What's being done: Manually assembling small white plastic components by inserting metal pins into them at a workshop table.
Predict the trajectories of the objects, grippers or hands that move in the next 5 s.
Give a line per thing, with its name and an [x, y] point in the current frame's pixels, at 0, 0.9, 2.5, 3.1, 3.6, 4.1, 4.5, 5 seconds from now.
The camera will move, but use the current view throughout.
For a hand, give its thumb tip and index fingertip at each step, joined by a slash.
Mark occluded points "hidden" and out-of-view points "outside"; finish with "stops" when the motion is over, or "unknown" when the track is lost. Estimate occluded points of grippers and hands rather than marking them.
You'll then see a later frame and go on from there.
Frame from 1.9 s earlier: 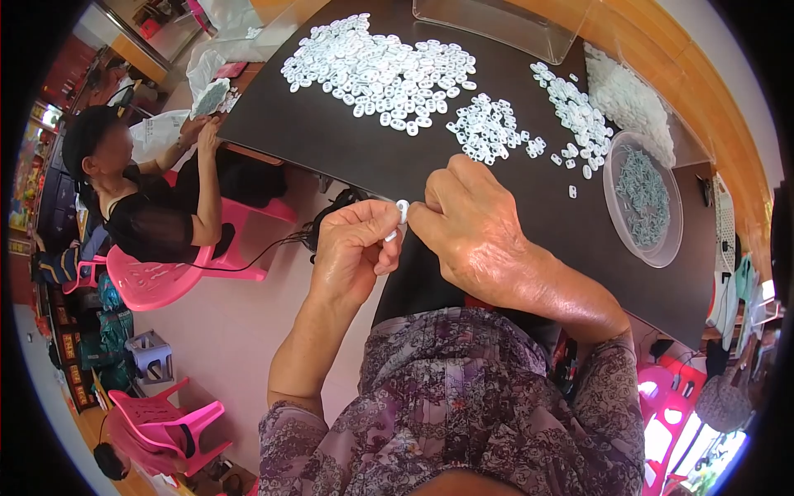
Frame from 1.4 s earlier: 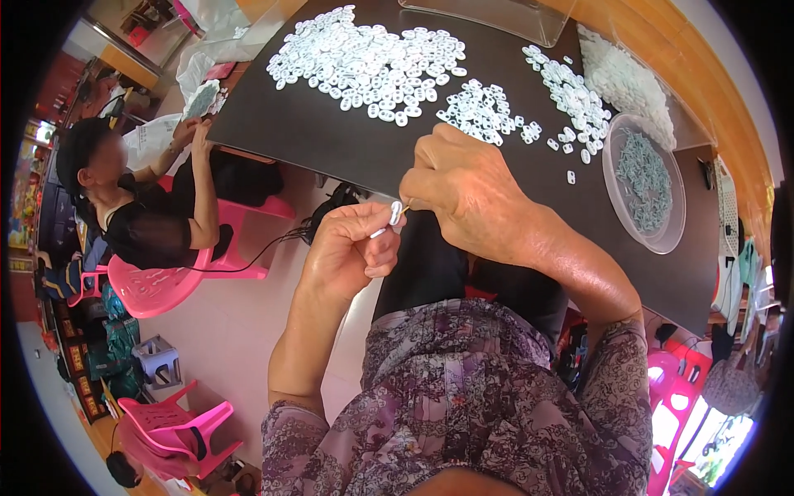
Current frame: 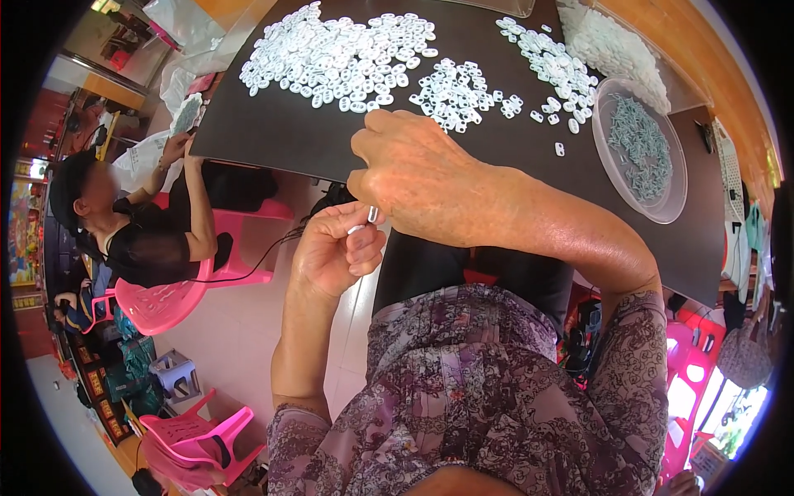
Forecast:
thin yellow pick: hidden [374, 199] [381, 208] [380, 214] [378, 218] [377, 215] stops
left hand: [358, 203]/[375, 216] [358, 206]/[376, 218] [363, 215]/[374, 233] stops
right hand: [385, 206]/[382, 192] [392, 186]/[391, 184] [388, 192]/[394, 192] [387, 201]/[391, 198] [386, 205]/[392, 206] [389, 201]/[394, 202] [388, 202]/[391, 202] [392, 219]/[391, 214]

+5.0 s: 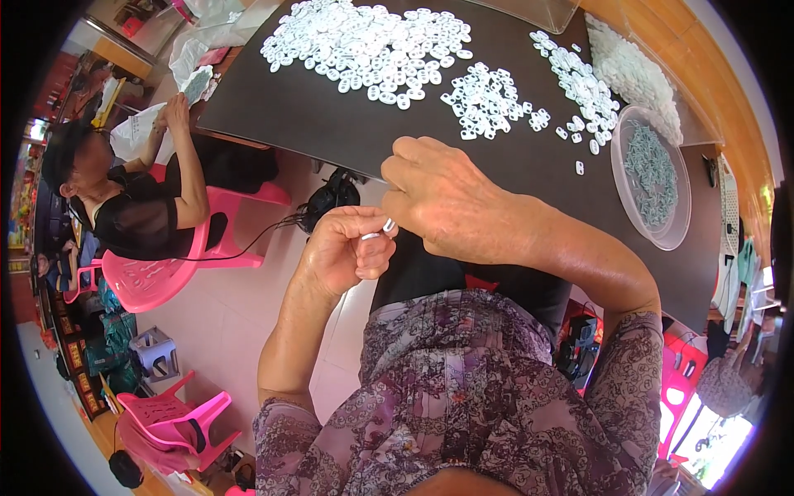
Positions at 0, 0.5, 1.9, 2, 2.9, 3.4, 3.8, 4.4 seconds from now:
thin yellow pick: [398, 208] [397, 210] [402, 220] stops
left hand: [382, 213]/[387, 230] [383, 215]/[385, 233] [384, 221]/[381, 240] [385, 220]/[384, 239] [388, 220]/[391, 231] [392, 228]/[394, 238] [383, 216]/[378, 231] [391, 222]/[379, 238]

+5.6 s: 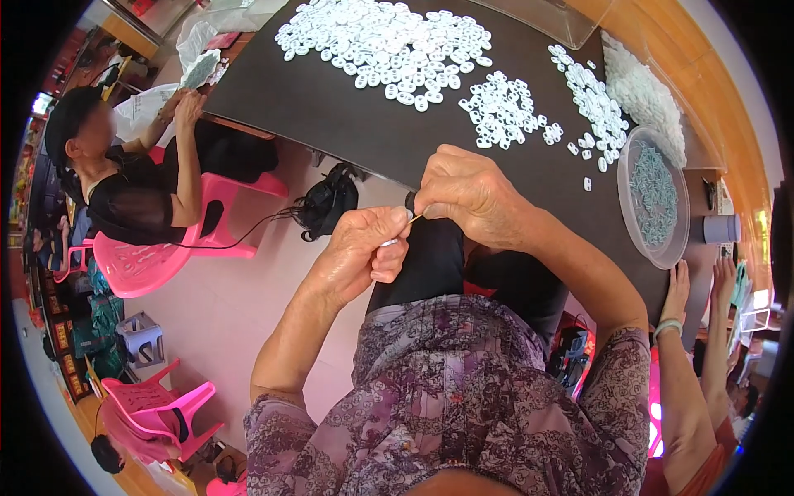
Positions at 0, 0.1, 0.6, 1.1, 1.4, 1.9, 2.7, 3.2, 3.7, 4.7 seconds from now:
thin yellow pick: [416, 217] [416, 218] [353, 122] [295, 78] [306, 78] stops
white oval plastic piece: [408, 218] hidden hidden hidden hidden hidden hidden hidden [544, 156] [544, 156]
small white two-hole plastic plate: [388, 243] [389, 243] [382, 239] [349, 240] [354, 231] [414, 226] [515, 219] hidden hidden [524, 208]
small grey pin: hidden hidden hidden hidden hidden hidden hidden hidden [563, 207] [538, 211]
left hand: [403, 207]/[399, 236] [403, 208]/[398, 237] [396, 208]/[389, 236] [360, 209]/[359, 237] [368, 196]/[364, 225] [485, 162]/[475, 193] [543, 186]/[532, 207] [546, 170]/[531, 169] [557, 189]/[547, 185] [525, 204]/[527, 200]
right hand: [428, 214]/[428, 207] [428, 214]/[429, 208] [371, 119]/[361, 115] [314, 79]/[314, 77] [368, 137]/[369, 135] [503, 181]/[503, 173] [542, 203]/[548, 201] [573, 221]/[576, 219] [568, 214]/[571, 210] [546, 217]/[547, 211]

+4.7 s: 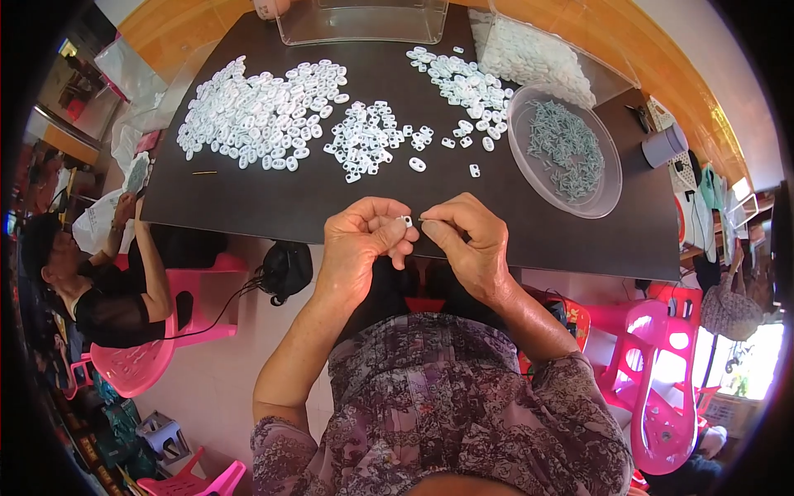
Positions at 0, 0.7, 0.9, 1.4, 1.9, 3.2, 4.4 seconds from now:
small white two-hole plastic plate: [406, 222] [397, 227] [391, 227] [388, 235] [389, 239] [383, 237] [376, 233]
small grey pin: [421, 219] [405, 229] [404, 229] [399, 235] [396, 240] hidden [386, 232]
left hand: [403, 219]/[408, 213] [394, 221]/[393, 216] [394, 227]/[392, 216] [396, 239]/[395, 230] [391, 244]/[390, 238] [388, 242]/[390, 234] [381, 237]/[382, 229]
right hand: [432, 222]/[430, 216] [416, 231]/[412, 228] [417, 232]/[414, 228] [410, 239]/[407, 236] [409, 244]/[405, 240] [398, 240]/[402, 241] [404, 223]/[403, 222]

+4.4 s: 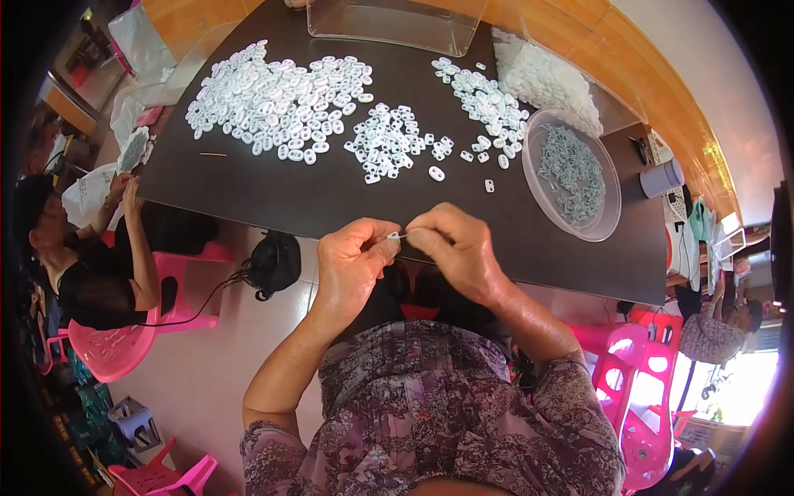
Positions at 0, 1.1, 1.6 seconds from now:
white oval plastic piece: [437, 174] [415, 213] [408, 221]
right hand: [422, 229]/[421, 228] [424, 209]/[412, 204] [416, 216]/[407, 209]

